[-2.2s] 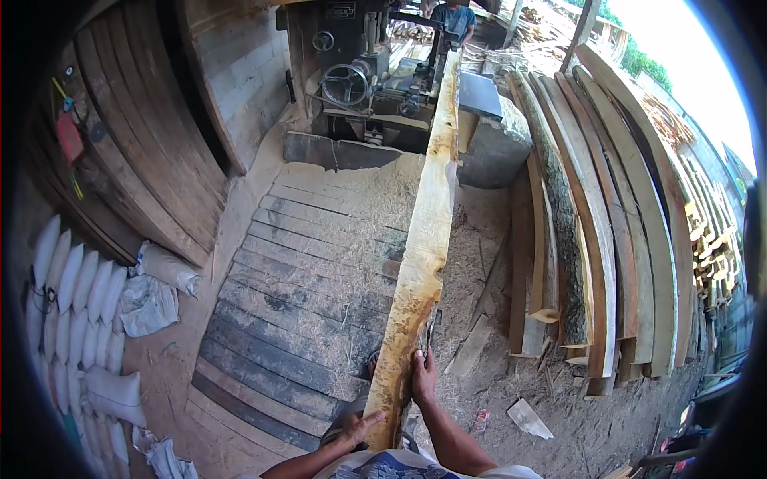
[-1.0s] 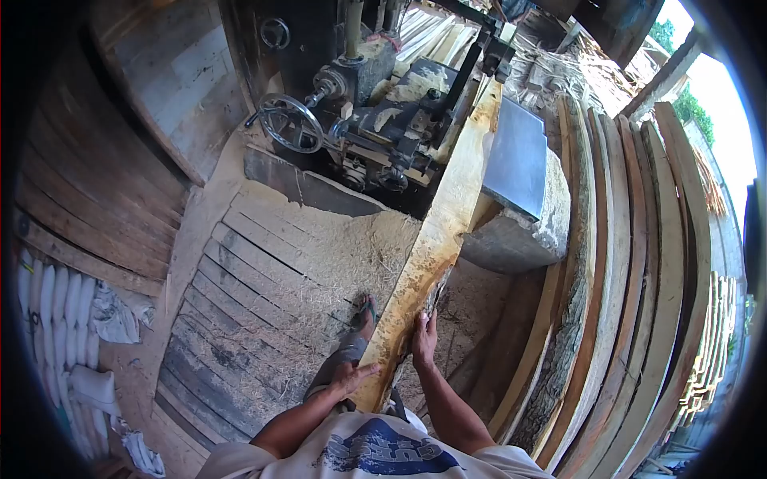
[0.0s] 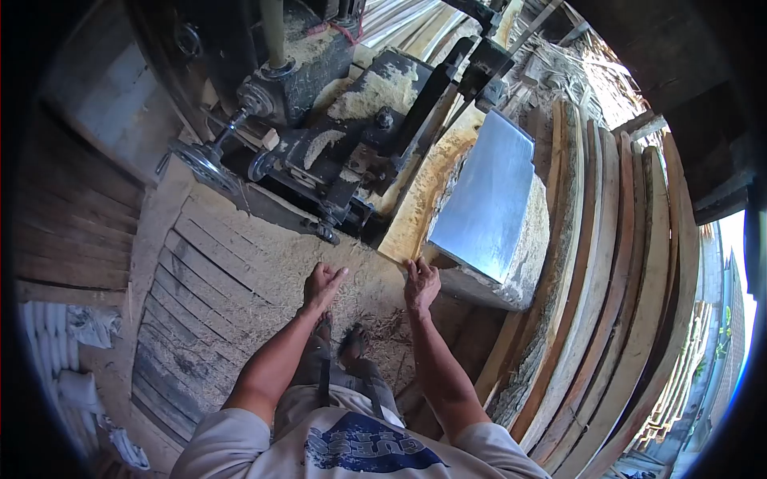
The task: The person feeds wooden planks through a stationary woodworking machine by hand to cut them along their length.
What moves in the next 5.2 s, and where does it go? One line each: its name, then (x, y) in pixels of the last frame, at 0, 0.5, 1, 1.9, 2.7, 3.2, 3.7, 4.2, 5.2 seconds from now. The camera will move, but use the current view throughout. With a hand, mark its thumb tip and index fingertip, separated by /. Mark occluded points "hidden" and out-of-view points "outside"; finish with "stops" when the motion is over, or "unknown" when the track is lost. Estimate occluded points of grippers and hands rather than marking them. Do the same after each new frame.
long yellowish wooden plank: (434, 186) (452, 136) (452, 136) (390, 311) (396, 353) (409, 332) (420, 316) (397, 373) outside
left hand: (346, 269)/(332, 272) (310, 215)/(315, 228) (335, 232)/(322, 220) (316, 208)/(318, 212) (319, 213)/(316, 214) (317, 211)/(318, 218) (335, 211)/(324, 205) (318, 381)/(311, 363) outside
right hand: (409, 262)/(418, 261) (383, 228)/(391, 220) (346, 320)/(355, 339) (322, 412)/(364, 405) outside outside outside outside outside

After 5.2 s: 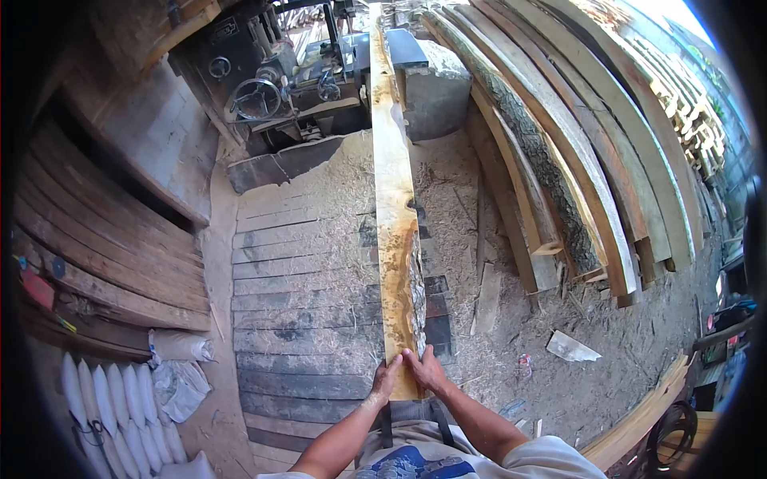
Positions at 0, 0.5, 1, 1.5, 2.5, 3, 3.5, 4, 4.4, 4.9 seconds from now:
long yellowish wooden plank: (394, 198) (440, 336) (435, 468) outside outside (389, 441) (375, 314) (364, 178) (359, 120) (359, 92)
left hand: (398, 355)/(402, 353) outside outside outside outside outside outside (378, 372)/(379, 365) (362, 245)/(367, 250) (357, 154)/(359, 161)
right hand: (405, 351)/(426, 355) outside outside outside outside outside (403, 439)/(415, 415) (380, 269)/(390, 257) (369, 170)/(377, 166) (361, 116)/(371, 112)

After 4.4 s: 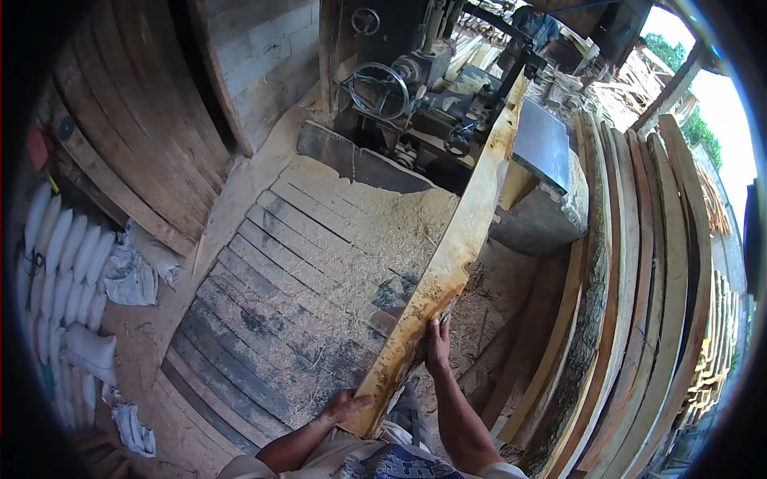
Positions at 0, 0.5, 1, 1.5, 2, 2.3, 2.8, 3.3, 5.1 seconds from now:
long yellowish wooden plank: (467, 228) (487, 178) (496, 147) (497, 141) (517, 100) (517, 100) (504, 139) (515, 210) hidden
left hand: (371, 397)/(373, 394) (437, 279)/(433, 280) (486, 168)/(481, 179) (469, 173)/(466, 181) (433, 209)/(424, 215) (412, 229)/(400, 231) (505, 181)/(493, 189) (476, 283)/(465, 290) unknown
right hand: (436, 320)/(445, 311) (474, 235)/(485, 229) (485, 192)/(493, 186) (506, 143)/(513, 147) (477, 265)/(471, 270) (478, 332)/(475, 335) (479, 330)/(480, 333) (489, 323)/(508, 319) unknown

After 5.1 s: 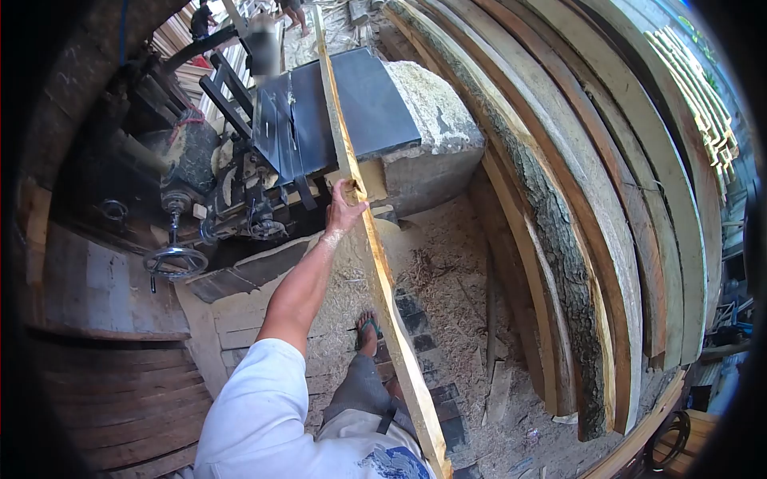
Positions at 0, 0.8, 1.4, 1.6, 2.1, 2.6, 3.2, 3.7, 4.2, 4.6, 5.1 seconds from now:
long yellowish wooden plank: hidden (383, 294) (397, 278) (400, 255) (429, 204) (460, 104) hidden hidden hidden hidden hidden

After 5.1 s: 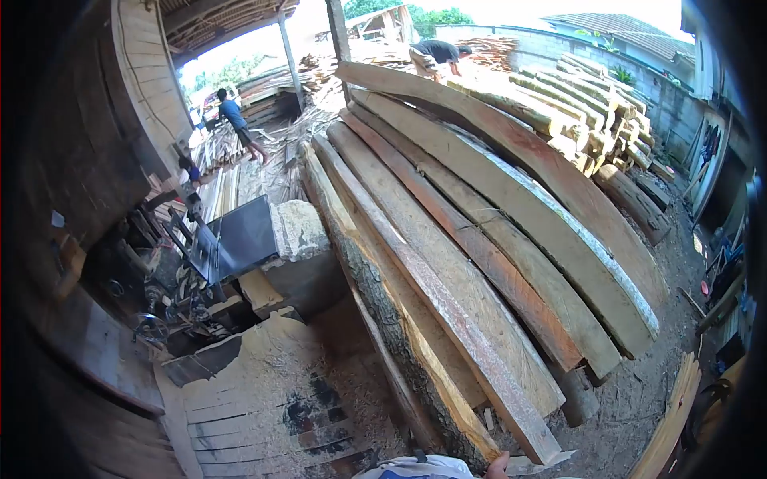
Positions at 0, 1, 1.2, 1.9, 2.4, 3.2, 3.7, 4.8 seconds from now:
bark-edged wooden slab: (381, 299) (381, 299) (381, 299) (376, 290) (341, 294) (254, 329) (255, 344) (218, 259)

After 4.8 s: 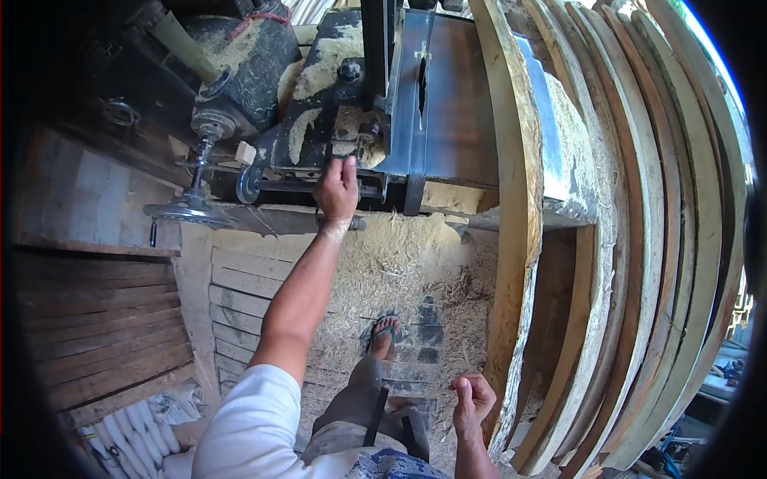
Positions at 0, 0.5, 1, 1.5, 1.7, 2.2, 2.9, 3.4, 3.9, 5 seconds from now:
bark-edged wooden slab: (518, 204) (518, 204) (518, 204) (518, 204) (518, 204) (500, 387) (406, 478) outside outside outside
left hand: (352, 166)/(340, 173) (321, 204)/(339, 209) (326, 204)/(335, 208) (353, 192)/(330, 185) (357, 208)/(340, 187) outside/(408, 475) outside outside outside outside
right hand: (464, 379)/(458, 388) (424, 324)/(420, 332) (428, 349)/(426, 353) (440, 397)/(439, 397) (450, 447)/(447, 445) outside outside outside outside outside

